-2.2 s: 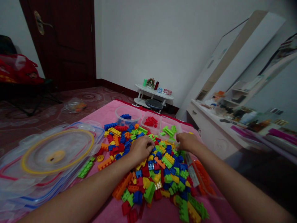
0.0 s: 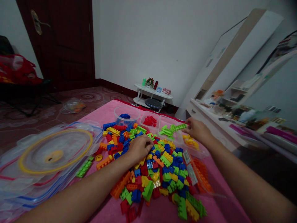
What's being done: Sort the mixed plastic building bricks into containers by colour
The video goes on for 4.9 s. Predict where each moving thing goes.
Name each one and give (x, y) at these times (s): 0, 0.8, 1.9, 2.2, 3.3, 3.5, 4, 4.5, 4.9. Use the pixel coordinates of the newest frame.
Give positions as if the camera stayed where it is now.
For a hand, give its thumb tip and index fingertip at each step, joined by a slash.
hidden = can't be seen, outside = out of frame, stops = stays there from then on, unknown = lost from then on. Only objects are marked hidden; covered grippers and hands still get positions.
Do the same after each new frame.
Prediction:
left hand: (151, 145)/(153, 147) (148, 128)/(151, 130) (149, 137)/(148, 137) (155, 135)/(152, 134) (139, 107)/(139, 105) (139, 106)/(140, 104) (143, 119)/(144, 118) (125, 159)/(133, 146) (131, 153)/(138, 144)
right hand: (183, 130)/(185, 125) (149, 141)/(146, 135) (155, 139)/(153, 136) (150, 142)/(149, 135) (105, 199)/(93, 193) (90, 222)/(75, 219) (131, 168)/(124, 167) (155, 152)/(152, 152) (151, 154)/(148, 153)

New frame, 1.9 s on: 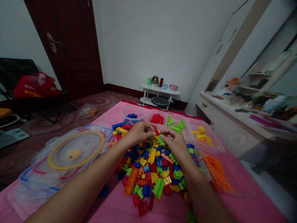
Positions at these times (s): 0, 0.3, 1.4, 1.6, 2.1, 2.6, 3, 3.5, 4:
left hand: (156, 134)/(154, 135) (162, 132)/(159, 131) (142, 105)/(142, 103) (141, 104)/(143, 102) (147, 116)/(149, 116) (134, 156)/(141, 144) (139, 150)/(146, 142) (149, 132)/(150, 125) (146, 138)/(152, 133)
right hand: (161, 136)/(160, 133) (156, 139)/(155, 133) (117, 192)/(107, 186) (106, 212)/(93, 208) (140, 164)/(133, 164) (163, 149)/(160, 149) (159, 151)/(156, 150) stops

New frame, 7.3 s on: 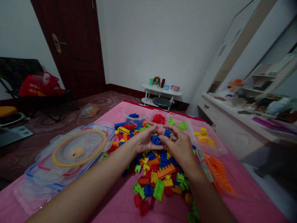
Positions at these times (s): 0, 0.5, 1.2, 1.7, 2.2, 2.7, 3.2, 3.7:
handful of blue bricks: (157, 140) hidden hidden hidden hidden (156, 134) (152, 134) (157, 139)
right hand: (161, 136)/(161, 126) (175, 127)/(174, 125) (166, 138)/(164, 138) (161, 157)/(160, 150) (165, 156)/(160, 151) (168, 132)/(168, 129) (173, 131)/(170, 129) (175, 150)/(170, 146)

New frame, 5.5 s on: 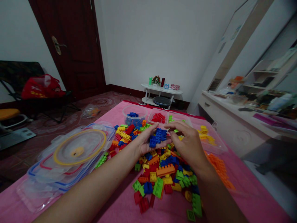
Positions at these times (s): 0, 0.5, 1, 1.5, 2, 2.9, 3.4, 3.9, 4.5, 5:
handful of blue bricks: hidden (150, 129) (130, 107) (134, 117) stops
long yellow brick: (160, 145) (160, 145) (160, 145) (160, 145) (159, 139) (156, 128) (161, 132) (159, 134) stops
long orange brick: (166, 170) (166, 170) (166, 170) (166, 170) (166, 170) (160, 172) (168, 145) (165, 144) stops
right hand: (173, 133)/(163, 128) (175, 129)/(166, 128) (175, 129)/(167, 129) (163, 140)/(157, 138) (170, 153)/(162, 149) (161, 178)/(156, 170) (168, 135)/(163, 131) (165, 133)/(163, 131) (165, 132)/(161, 129) (166, 132)/(160, 128)

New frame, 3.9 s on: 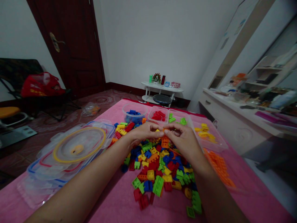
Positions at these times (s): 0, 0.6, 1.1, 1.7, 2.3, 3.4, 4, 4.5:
left hand: (166, 133)/(164, 137) (166, 133)/(162, 138) (167, 133)/(160, 137) (167, 134)/(161, 139) (165, 134)/(160, 139) (165, 134)/(160, 139) (167, 135)/(167, 130) (167, 131)/(167, 127)

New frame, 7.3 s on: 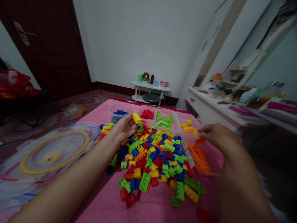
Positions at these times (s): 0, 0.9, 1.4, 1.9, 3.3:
long yellow brick: (136, 118) (136, 118) (138, 119) (143, 123) hidden
orange brick: hidden (144, 148) (192, 139) hidden hidden
left hand: (134, 114)/(136, 116) (133, 114)/(135, 116) (135, 114)/(137, 117) (140, 117)/(141, 119) (161, 149)/(166, 147)
right hand: (200, 133)/(200, 131) (145, 148)/(143, 148) (194, 138)/(195, 133) (185, 130)/(186, 129) (170, 139)/(170, 135)

